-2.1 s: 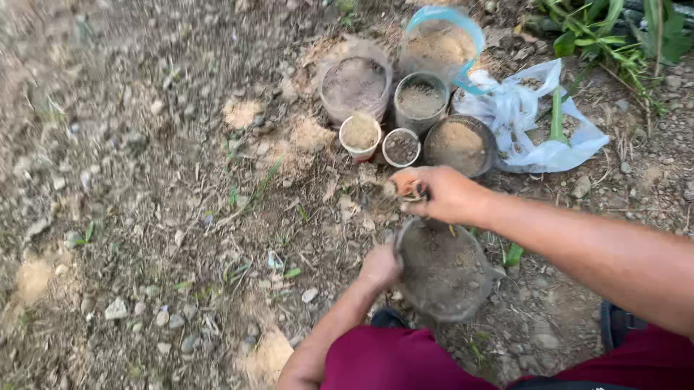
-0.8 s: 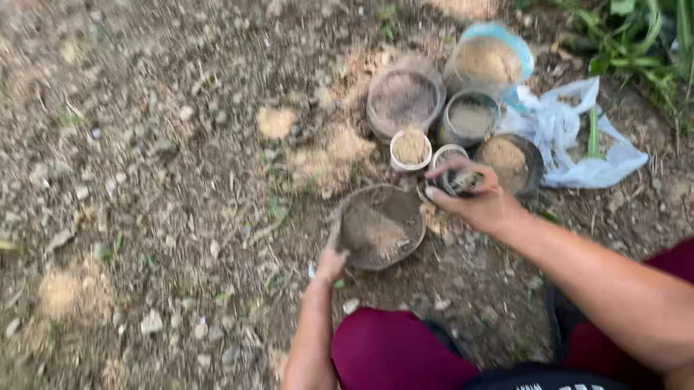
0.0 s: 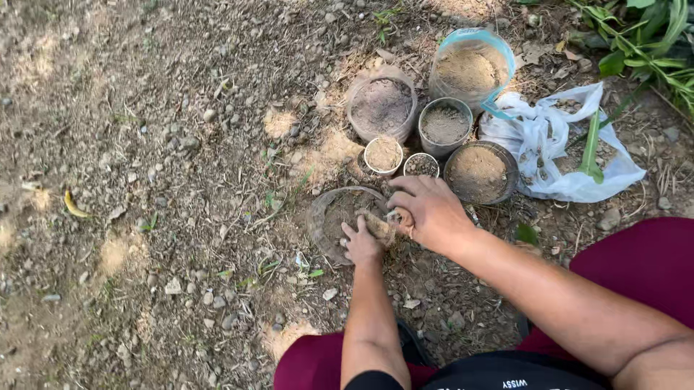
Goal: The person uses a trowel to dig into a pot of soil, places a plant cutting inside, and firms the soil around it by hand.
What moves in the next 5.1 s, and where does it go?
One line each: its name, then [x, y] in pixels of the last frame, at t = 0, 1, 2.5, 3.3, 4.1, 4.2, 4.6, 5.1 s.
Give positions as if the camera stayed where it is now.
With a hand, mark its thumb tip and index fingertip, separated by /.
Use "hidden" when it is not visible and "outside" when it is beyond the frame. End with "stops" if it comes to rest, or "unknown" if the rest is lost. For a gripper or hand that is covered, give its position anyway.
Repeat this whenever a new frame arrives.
large knife with black wrapped handle: [388, 223] [424, 221] [403, 228] [413, 218] [407, 239] [403, 229] [414, 231] [422, 253]
left hand: [382, 238]/[361, 214] [360, 213]/[343, 208] [368, 207]/[345, 201] [370, 208]/[347, 200] [370, 202]/[361, 196] [365, 204]/[354, 196] [362, 210]/[347, 202] [370, 208]/[347, 199]
right hand: [396, 225]/[392, 201] [453, 247]/[435, 207] [421, 250]/[402, 212] [438, 239]/[415, 206] [420, 266]/[409, 223] [424, 251]/[411, 220] [413, 235]/[426, 237] [425, 267]/[428, 243]

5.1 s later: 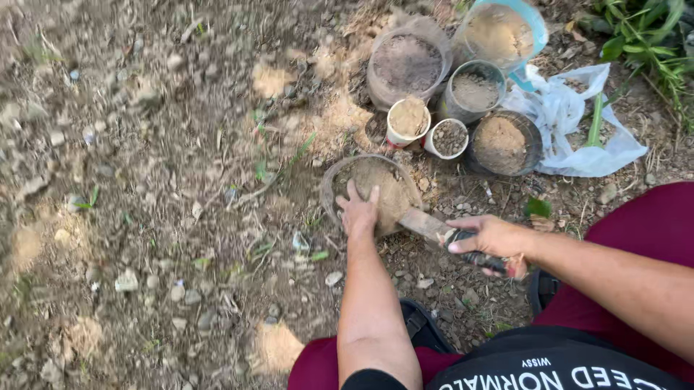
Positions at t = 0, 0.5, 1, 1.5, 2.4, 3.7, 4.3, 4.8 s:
large knife with black wrapped handle: [445, 235] [426, 208] [418, 228] [420, 189] [408, 186] [411, 157] [401, 166] [402, 177]
shallow clear plastic pot of dark soil: [369, 196] [369, 196] [363, 201] [365, 202] [363, 215] [364, 211] [355, 212] [358, 211]
left hand: [377, 190]/[349, 182] [375, 175]/[357, 183] [380, 195]/[376, 193] [334, 225]/[322, 214] [334, 217]/[334, 214] [336, 195]/[333, 194] [316, 216]/[313, 213] [335, 198]/[334, 197]
right hand: [452, 250]/[446, 224] [467, 222]/[434, 207] [452, 250]/[413, 230] [455, 195]/[429, 185] [403, 194]/[390, 168] [404, 170]/[402, 147] [402, 188]/[394, 158] [403, 197]/[396, 163]

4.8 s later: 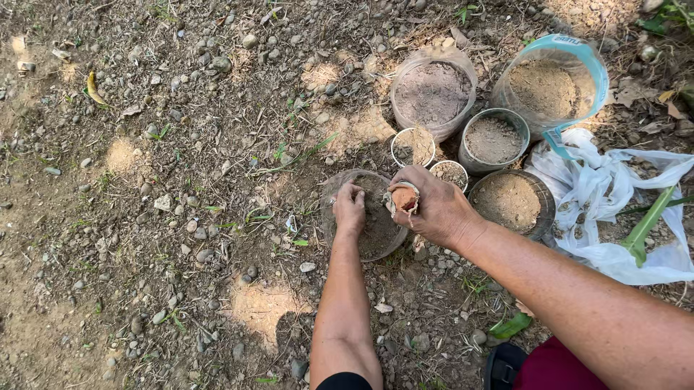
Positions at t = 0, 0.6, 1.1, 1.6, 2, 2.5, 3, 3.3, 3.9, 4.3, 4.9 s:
large knife with black wrapped handle: [399, 200] [402, 199] [389, 199] [394, 216] [410, 201] [396, 212] [398, 201] [394, 207] [415, 174] [385, 196] [394, 203]
left hand: [363, 193]/[362, 192] [375, 238]/[373, 230] [383, 211]/[377, 202] [374, 211]/[365, 204] [382, 227]/[375, 217] [342, 225]/[343, 221] [373, 230]/[370, 228] [360, 234]/[338, 220] [375, 218]/[362, 213] [348, 220]/[346, 198] [365, 206]/[346, 198]
right hand: [393, 220]/[399, 185] [395, 214]/[398, 183] [388, 217]/[388, 187] [389, 232]/[388, 203] [395, 210]/[395, 188] [386, 222]/[378, 190] [384, 218]/[382, 197] [384, 221]/[374, 194] [396, 190]/[404, 178] [381, 214]/[375, 186] [387, 219]/[381, 201]

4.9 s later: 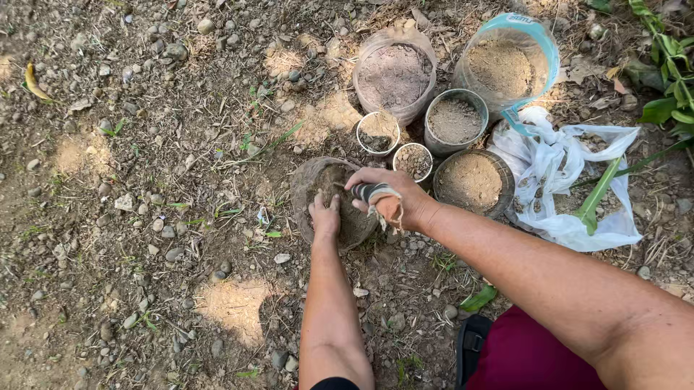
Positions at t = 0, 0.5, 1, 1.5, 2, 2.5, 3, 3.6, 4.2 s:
large knife with black wrapped handle: [361, 192] [352, 184] [367, 182] [343, 200] [386, 158] [359, 186] [377, 176] [342, 188] [408, 216]
shallow clear plastic pot of dark soil: [335, 204] [336, 199] [341, 212] [333, 203] [340, 204] [340, 201] [342, 199] [345, 200] [365, 211]
left hand: [337, 196]/[319, 190] [321, 212]/[316, 193] [333, 200]/[328, 188] [321, 222]/[318, 202] [365, 211]/[334, 196] [338, 198]/[334, 184] [333, 210]/[314, 210] [341, 185]/[339, 182] [371, 197]/[381, 193]
right hand: [354, 208]/[348, 191] [343, 199]/[334, 178] [359, 197]/[356, 177] [334, 223]/[328, 194] [372, 165]/[378, 155] [351, 200]/[346, 174] [363, 185]/[357, 169] [338, 202]/[334, 180] [402, 227]/[410, 209]

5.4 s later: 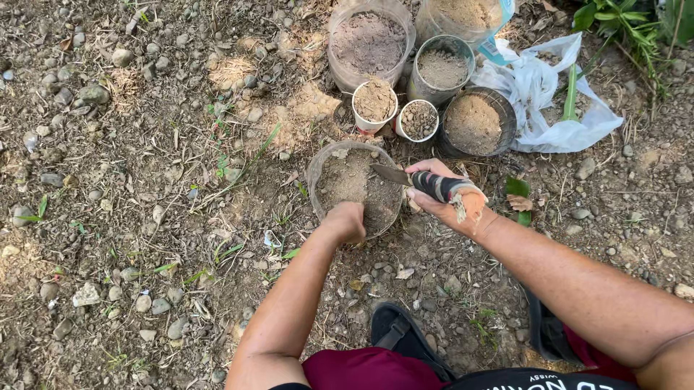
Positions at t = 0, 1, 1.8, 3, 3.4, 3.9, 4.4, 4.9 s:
large knife with black wrapped handle: [421, 182] [434, 190] [447, 195] [446, 175] [427, 159] [415, 159] [417, 168] [401, 136]
left hand: [352, 228]/[355, 224] [326, 172]/[329, 165] [376, 193]/[351, 170] [372, 203]/[332, 172] [355, 191]/[344, 166] [354, 176]/[334, 160] [357, 180]/[329, 167] [336, 174]/[332, 157]
right hand: [410, 196]/[410, 172] [416, 205]/[418, 179] [437, 190]/[439, 180] [443, 172]/[445, 167] [413, 169]/[417, 156] [399, 169]/[403, 150] [412, 168]/[414, 157] [391, 158]/[383, 134]

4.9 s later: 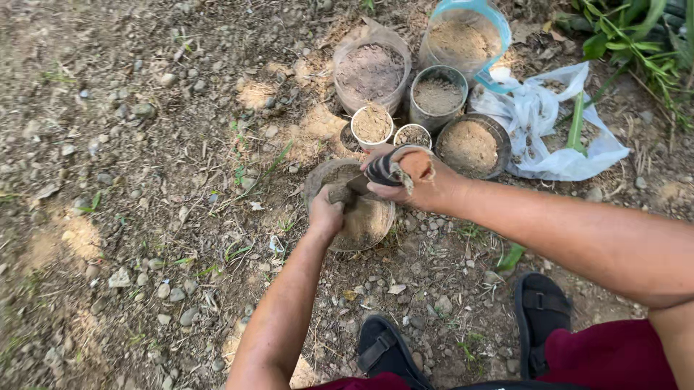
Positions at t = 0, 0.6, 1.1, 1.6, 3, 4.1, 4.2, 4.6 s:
large knife with black wrapped handle: [380, 173] [339, 151] [333, 160] [338, 151] [324, 144] [304, 169] [317, 154] [351, 137]
shallow clear plastic pot of dark soil: [349, 205] [343, 203] [335, 201] stops
left hand: [343, 200]/[341, 184] [324, 231]/[321, 243] [306, 218]/[310, 228] [319, 227]/[303, 224] [325, 220]/[295, 232] [331, 223]/[310, 236] [330, 224]/[318, 238] [331, 211]/[309, 233]
right hand: [368, 192]/[364, 170] [331, 169]/[325, 156] [321, 174]/[317, 160] [319, 168]/[319, 158] [304, 158]/[309, 153] [294, 182]/[304, 171] [300, 168]/[304, 156] [330, 148]/[335, 146]

